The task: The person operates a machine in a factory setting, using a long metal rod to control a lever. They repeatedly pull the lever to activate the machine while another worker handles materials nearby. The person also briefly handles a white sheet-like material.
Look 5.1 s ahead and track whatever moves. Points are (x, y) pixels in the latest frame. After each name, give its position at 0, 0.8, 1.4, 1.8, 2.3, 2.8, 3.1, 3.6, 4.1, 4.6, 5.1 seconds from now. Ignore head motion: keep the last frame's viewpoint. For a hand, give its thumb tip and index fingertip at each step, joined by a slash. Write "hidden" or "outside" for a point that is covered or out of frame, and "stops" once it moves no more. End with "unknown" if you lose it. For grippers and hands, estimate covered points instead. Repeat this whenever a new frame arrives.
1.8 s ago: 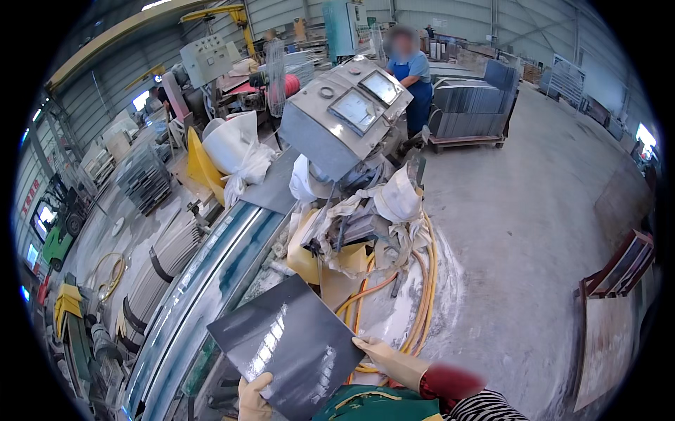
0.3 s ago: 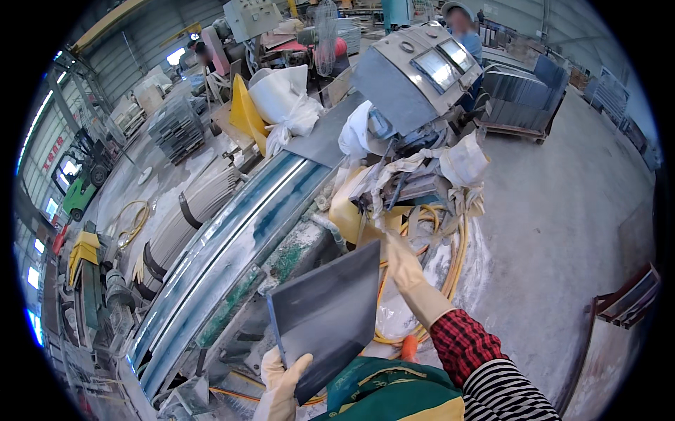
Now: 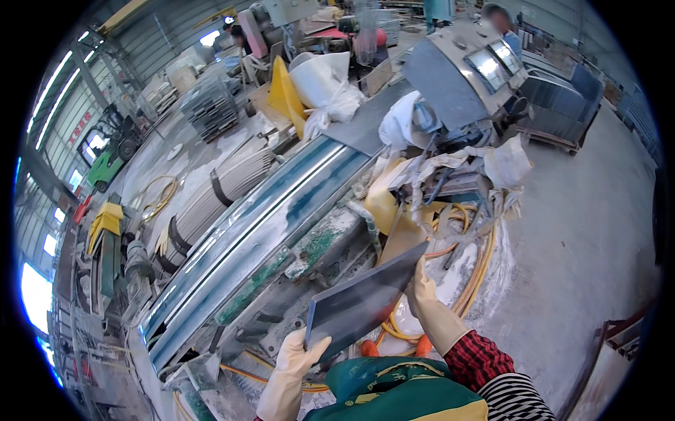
dark square stone tile: (364, 298) (328, 291) (269, 277) (267, 234) (268, 228) (267, 230) (264, 247) (283, 226) (268, 219) stops
left hand: (328, 339)/(326, 327) (295, 325)/(292, 317) (230, 293)/(241, 291) (230, 247)/(238, 252) (234, 240)/(241, 247) (234, 246)/(242, 253) (233, 249)/(239, 255) (254, 211)/(256, 214) (255, 259)/(253, 258) (250, 255)/(250, 255) (198, 245)/(206, 255)
right hand: (411, 268)/(421, 261) (380, 225)/(374, 234) (322, 250)/(328, 259) (315, 215)/(318, 217) (320, 218)/(325, 212) (317, 216)/(319, 216) (305, 249)/(308, 254) (301, 250)/(300, 247) (278, 258)/(281, 254) (273, 262)/(279, 275) (356, 298)/(359, 311)

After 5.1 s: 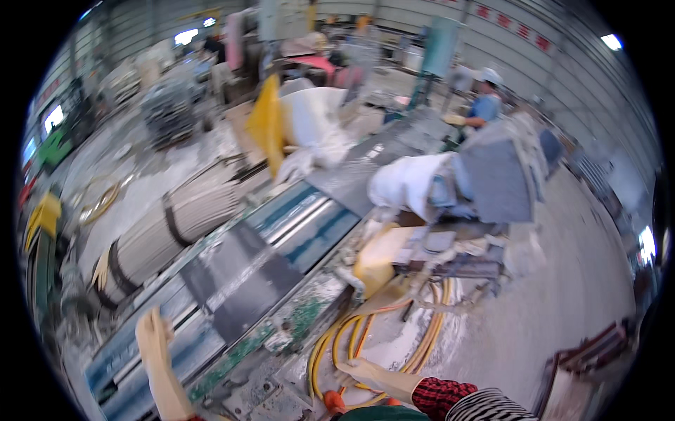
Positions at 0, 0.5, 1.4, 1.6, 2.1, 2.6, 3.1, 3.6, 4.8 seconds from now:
long gray metal pipe: (182, 411) (182, 411) (182, 411) (182, 411) (182, 411) (182, 411) (195, 390) (178, 399) hidden
left hand: (153, 308)/(164, 320) outside outside outside outside outside unknown
right hand: (337, 366)/(338, 377) (397, 395)/(396, 392) (391, 390)/(393, 385) (370, 388)/(369, 380) (264, 376)/(257, 362) (204, 406)/(208, 407) (202, 378)/(211, 378) (188, 377)/(186, 379) unknown

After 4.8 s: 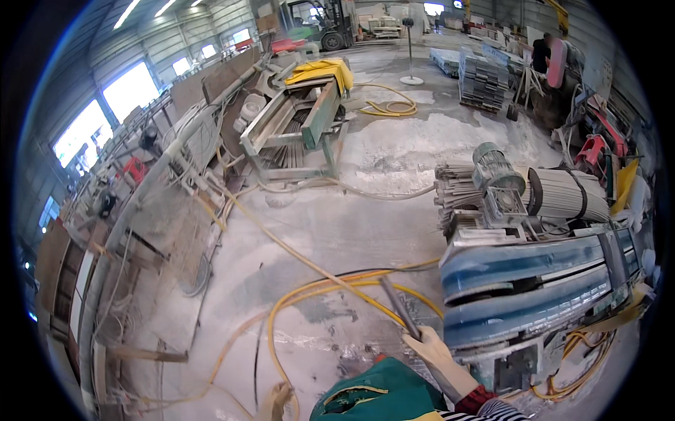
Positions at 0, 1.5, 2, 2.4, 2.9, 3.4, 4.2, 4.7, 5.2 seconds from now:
long gray metal pipe: (415, 332) (409, 118) (434, 107) (448, 118) (483, 103) (513, 102) (559, 109) (581, 116) (595, 134)
left hand: (286, 384)/(286, 383) (346, 130)/(346, 134) (391, 109)/(392, 114) (416, 101)/(417, 105) (442, 94)/(441, 98) (486, 99)/(484, 103) (555, 113)/(554, 121) (582, 131)/(580, 131) (593, 148)/(592, 150)
right hand: (403, 336)/(407, 336) (405, 141)/(407, 147) (429, 127)/(431, 135) (441, 135)/(440, 144) (476, 116)/(475, 124) (506, 115)/(505, 120) (554, 120)/(552, 126) (600, 131)/(595, 134) (621, 134)/(617, 137)

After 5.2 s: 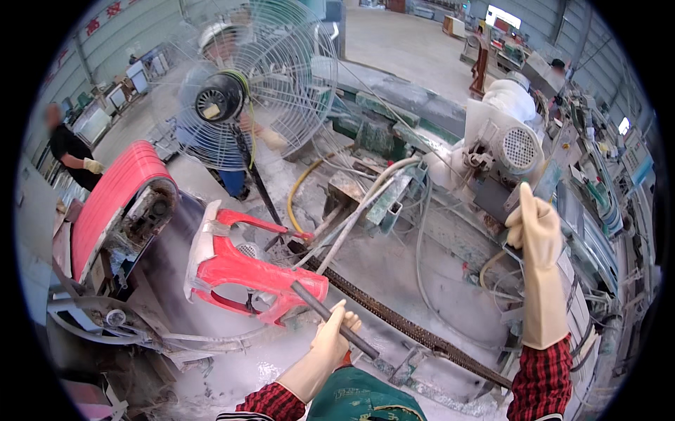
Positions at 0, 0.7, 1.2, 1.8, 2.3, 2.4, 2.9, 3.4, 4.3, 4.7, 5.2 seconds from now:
long gray metal pipe: (335, 320) (326, 307) (415, 307) (450, 251) (451, 248) (459, 236) (446, 220) (452, 220) (554, 194) (534, 193) (499, 192)
green metal crank lever: hidden hidden (482, 185) (482, 185) (482, 185) (482, 185) (476, 183) (484, 181) (493, 182) (497, 180) (502, 177)
left hand: (342, 308)/(343, 306) (333, 297)/(333, 292) (420, 300)/(424, 290) (455, 271)/(441, 256) (460, 265)/(444, 253) (466, 254)/(452, 243) (445, 240)/(437, 220) (457, 246)/(448, 237) (530, 254)/(520, 239) (325, 406)/(319, 400) (319, 403)/(315, 395)
right hand: (519, 190)/(509, 217) (504, 353)/(495, 365) (438, 361)/(441, 345) (537, 268)/(536, 261) (531, 304)/(527, 298) (531, 304)/(526, 298) (532, 318)/(528, 312) (515, 313)/(508, 310) (589, 197)/(585, 187) (451, 51)/(443, 51) (392, 344)/(387, 342)

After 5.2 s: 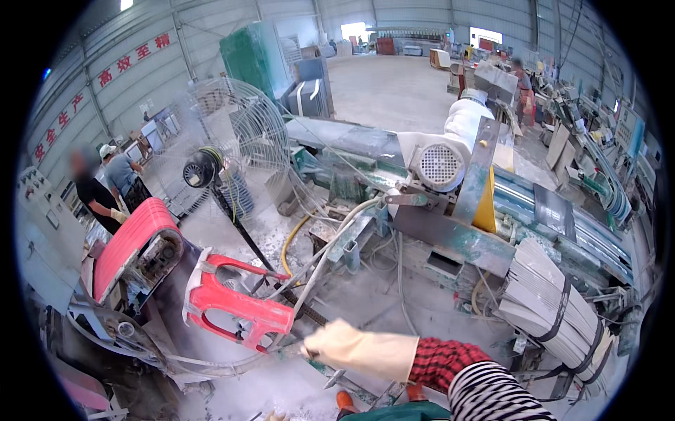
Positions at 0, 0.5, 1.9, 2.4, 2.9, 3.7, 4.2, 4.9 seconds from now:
long gray metal pipe: (394, 213) (343, 221) (385, 280) (427, 273) (416, 275) (350, 232) (457, 151) (473, 248)
green metal crank lever: (399, 199) (409, 201) (411, 209) (410, 209) (412, 207) (404, 206) (426, 205) (416, 202)
left hand: (278, 413)/(279, 409) (318, 405)/(320, 396) (336, 344)/(342, 338) (438, 297)/(443, 290) (411, 305)/(416, 295) (304, 365)/(309, 363) (285, 417)/(293, 416) (379, 354)/(383, 348)
right hand: (313, 353)/(311, 352) (274, 224)/(266, 204) (373, 343)/(377, 339) (448, 329)/(449, 329) (423, 340)/(429, 337) (293, 260)/(292, 259) (467, 87)/(481, 75) (503, 276)/(499, 270)

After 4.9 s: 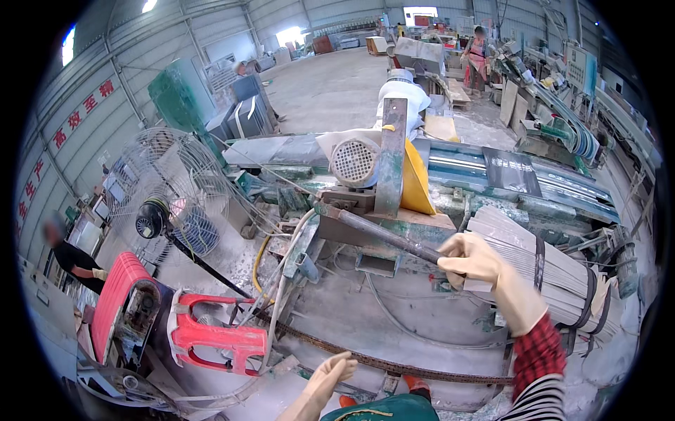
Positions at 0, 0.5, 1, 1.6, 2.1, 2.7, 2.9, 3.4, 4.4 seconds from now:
long gray metal pipe: (401, 242) (354, 281) (301, 280) (296, 284) (247, 241) (245, 243) (246, 243) (245, 248) (237, 203)
green metal crank lever: (328, 210) (329, 220) (325, 220) (328, 242) (302, 258) (295, 262) (302, 260) (312, 267) (288, 252)
left hand: (343, 361)/(347, 354) (313, 398)/(320, 397) (267, 322)/(285, 306) (262, 300)/(257, 297) (212, 211)/(216, 206) (216, 212)/(219, 207) (206, 212)/(210, 205) (198, 212)/(200, 198) (207, 149)/(212, 142)
right hand: (441, 266)/(439, 258) (352, 328)/(359, 330) (284, 322)/(285, 310) (448, 220)/(446, 215) stops

